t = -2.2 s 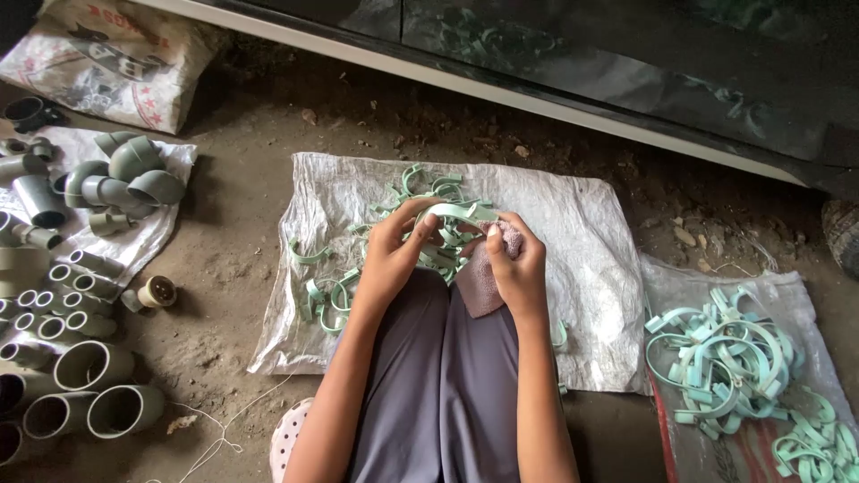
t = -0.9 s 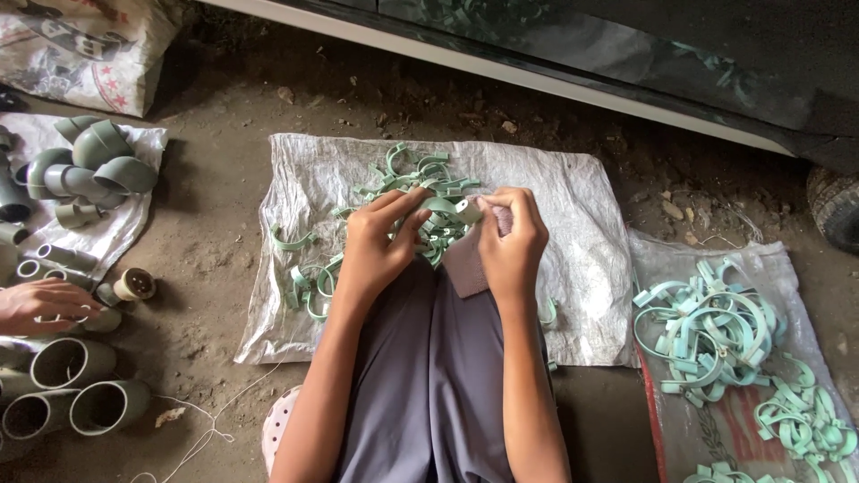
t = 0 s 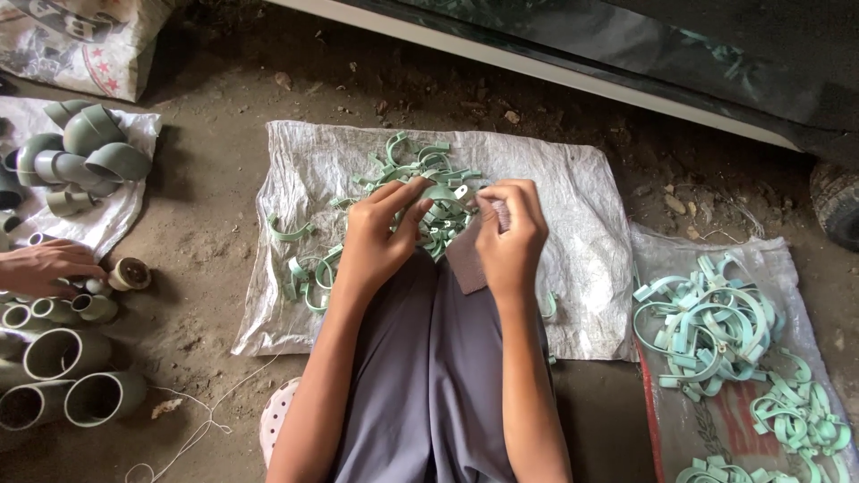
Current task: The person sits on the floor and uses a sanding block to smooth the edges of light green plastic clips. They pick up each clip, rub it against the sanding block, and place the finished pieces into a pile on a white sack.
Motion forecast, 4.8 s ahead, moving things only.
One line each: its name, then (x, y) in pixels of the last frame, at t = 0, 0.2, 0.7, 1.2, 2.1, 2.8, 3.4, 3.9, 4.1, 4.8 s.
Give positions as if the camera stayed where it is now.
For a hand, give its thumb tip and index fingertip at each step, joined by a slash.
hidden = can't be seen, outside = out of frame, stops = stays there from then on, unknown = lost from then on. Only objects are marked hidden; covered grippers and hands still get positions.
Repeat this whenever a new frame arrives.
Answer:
pinkish-brown sanding cloth: (466, 258) (467, 258) (472, 256) (466, 255) (469, 270) (472, 278) (453, 241) (428, 250) (427, 268) (446, 264)
light green curved plastic clip: (443, 195) (444, 192) (416, 165) (422, 181) (423, 166) (501, 210) (444, 190) (442, 201) (456, 204) (451, 202)
left hand: (430, 202)/(434, 182) (431, 200)/(434, 182) (383, 174)/(399, 164) (385, 179)/(404, 166) (417, 217)/(397, 156) (462, 230)/(473, 205) (412, 194)/(398, 170) (411, 217)/(397, 195) (411, 218)/(405, 204) (416, 219)/(412, 200)
right hand: (480, 192)/(483, 201) (475, 190)/(481, 199) (477, 199)/(475, 209) (474, 188)/(477, 187) (480, 208)/(474, 209) (483, 217)/(481, 223) (468, 207)/(478, 176) (436, 209)/(431, 192) (432, 222)/(423, 201) (473, 213)/(457, 189)

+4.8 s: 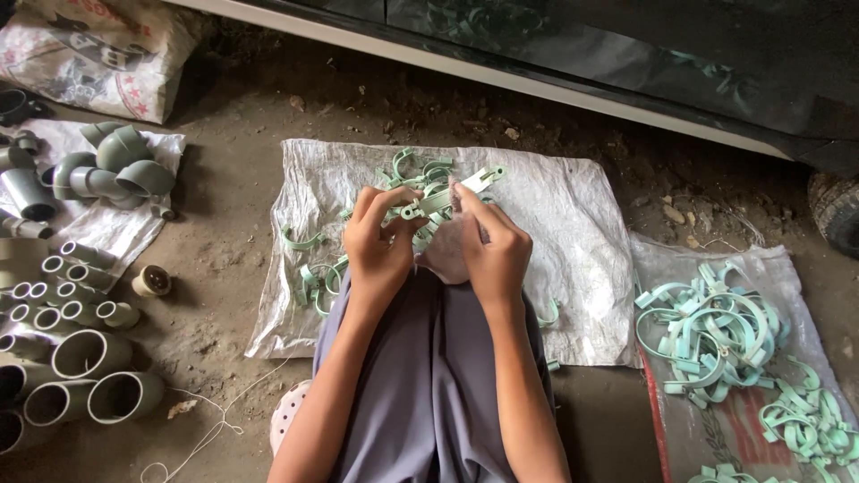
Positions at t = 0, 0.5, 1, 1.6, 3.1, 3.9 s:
pinkish-brown sanding cloth: (446, 252) (456, 237) (463, 231) (442, 247) (427, 266) (433, 258)
light green curved plastic clip: (450, 196) (462, 190) (466, 190) (461, 182) (454, 189) (431, 176)
left hand: (418, 212)/(415, 193) (444, 211)/(435, 187) (441, 213)/(437, 192) (421, 215)/(421, 216) (419, 216)/(409, 220) (413, 208)/(404, 178)
right hand: (470, 207)/(455, 184) (486, 193)/(480, 172) (495, 188)/(488, 168) (441, 209)/(431, 195) (440, 222)/(426, 188) (447, 210)/(431, 191)

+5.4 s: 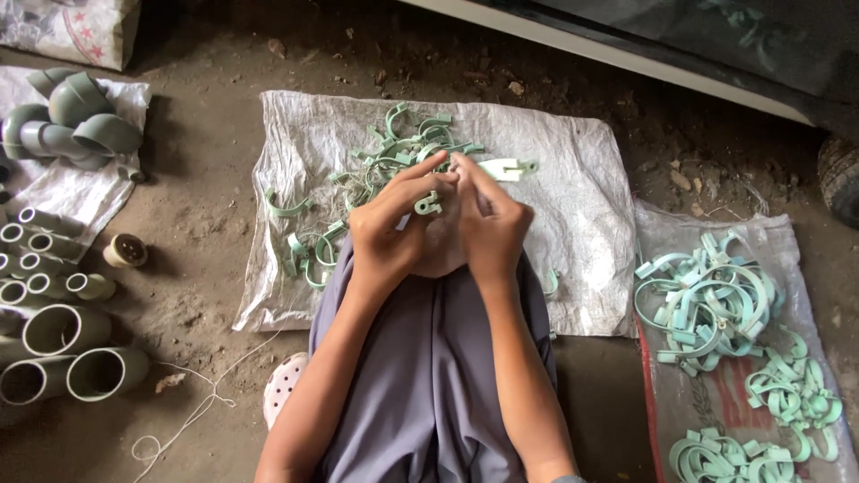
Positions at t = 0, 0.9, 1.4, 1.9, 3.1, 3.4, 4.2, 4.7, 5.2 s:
pinkish-brown sanding cloth: (442, 244) (456, 246) (456, 246) (488, 229) (429, 249) (483, 234) (519, 238) (501, 244) (512, 238)
light green curved plastic clip: (476, 172) (488, 177) (468, 188) (416, 180) (392, 165) (401, 162) (468, 191) (485, 205) (494, 223)
left hand: (431, 198)/(448, 190) (460, 203)/(456, 154) (453, 205)/(456, 174) (427, 186)/(425, 167) (379, 166)/(410, 155) (389, 168)/(412, 153) (456, 221)/(453, 183) (465, 225)/(471, 204) (479, 230)/(490, 223)
right hand: (463, 173)/(452, 154) (473, 179)/(458, 166) (489, 187)/(479, 171) (540, 177)/(561, 150) (434, 231)/(428, 259) (512, 196)/(509, 177) (561, 181)/(560, 177) (518, 190)/(508, 191) (564, 186)/(557, 179)

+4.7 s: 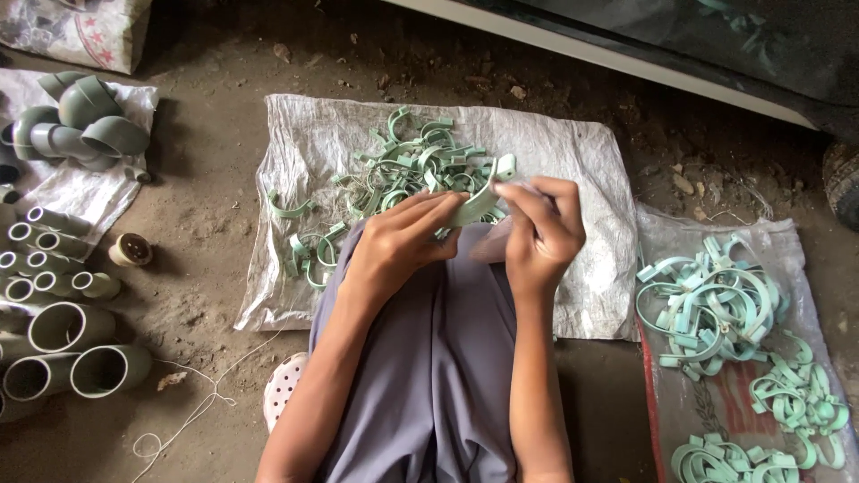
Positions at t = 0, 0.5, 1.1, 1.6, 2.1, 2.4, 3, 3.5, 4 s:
pinkish-brown sanding cloth: (494, 241) (506, 236) (495, 247) (490, 248) (498, 241) (503, 241) (476, 257) (470, 259) (469, 260)
light green curved plastic clip: (478, 203) (487, 221) (483, 217) (477, 218) (484, 209) (491, 204) (460, 186) (460, 198) (459, 197)
left hand: (458, 223)/(464, 202) (472, 228)/(482, 220) (459, 217)/(475, 220) (457, 218)/(471, 219) (452, 218)/(473, 212) (466, 233)/(474, 194) (447, 210)/(444, 181) (459, 222)/(458, 194) (458, 223)/(460, 201)
right hand: (510, 188)/(501, 189) (557, 184)/(550, 177) (519, 186)/(513, 181) (509, 190)/(506, 182) (513, 190)/(501, 191) (525, 189)/(520, 178) (488, 191)/(482, 180) (476, 196)/(466, 192) (474, 198)/(465, 190)

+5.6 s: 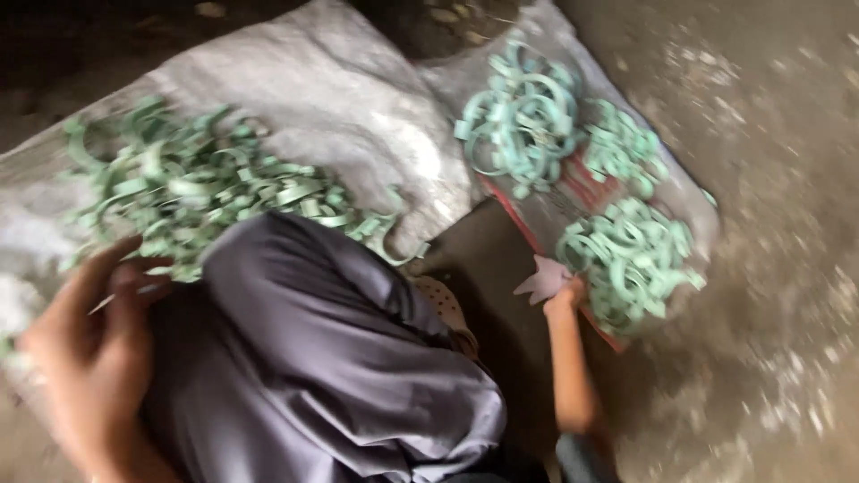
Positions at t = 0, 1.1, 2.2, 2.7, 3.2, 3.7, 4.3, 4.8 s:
pinkish-brown sanding cloth: (542, 279) (311, 235) (1, 304) (61, 275) (104, 265) (39, 292) (36, 305) (34, 338)
light green curved plastic clip: (388, 225) (278, 142) outside outside outside outside outside outside
left hand: (126, 268)/(146, 244) (102, 299)/(78, 241) outside outside outside outside outside outside
right hand: (585, 271)/(584, 273) (303, 182)/(294, 173) outside (37, 186)/(16, 160) (81, 158)/(70, 131) (5, 207)/outside outside outside

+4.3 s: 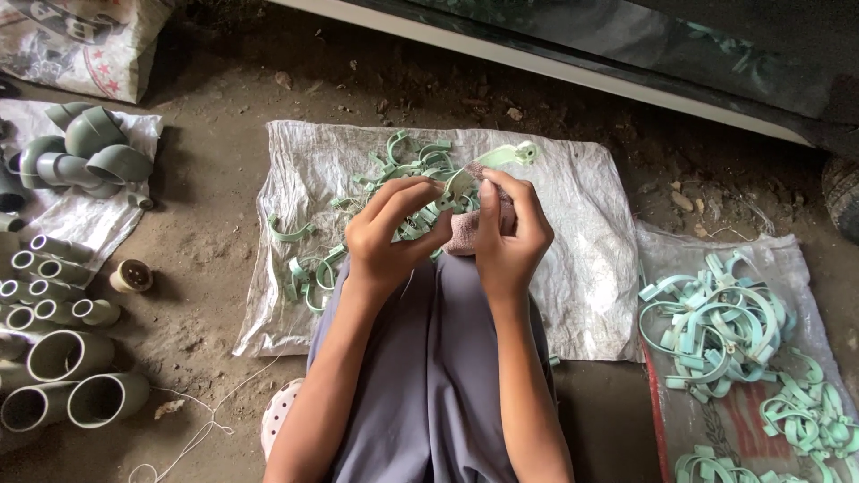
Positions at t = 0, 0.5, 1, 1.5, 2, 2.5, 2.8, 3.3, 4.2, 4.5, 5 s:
pinkish-brown sanding cloth: (466, 231) (457, 245) (463, 242) (476, 223) (471, 234) (472, 242) (468, 243) (463, 249) (468, 245) (466, 238) (480, 246)
light green curved plastic clip: (481, 165) (488, 169) (490, 162) (506, 171) (505, 171) (510, 177) (508, 176) (499, 178) (506, 173) (519, 176) (523, 183)
left hand: (446, 202)/(439, 195) (448, 198)/(442, 187) (452, 199)/(443, 184) (456, 204)/(450, 188) (460, 205)/(460, 192) (465, 204)/(464, 195) (462, 203)/(460, 190) (460, 208)/(456, 194) (459, 206)/(457, 192) (473, 217)/(469, 200) (476, 219)/(492, 206)
right hand: (488, 182)/(481, 176) (470, 189)/(459, 184) (479, 180)/(471, 180) (479, 191)/(480, 177) (479, 186)/(474, 192) (484, 185)/(478, 195) (484, 184)/(476, 195) (477, 186)/(470, 197) (482, 183)/(482, 187) (491, 186)/(496, 180) (501, 184)/(507, 188)

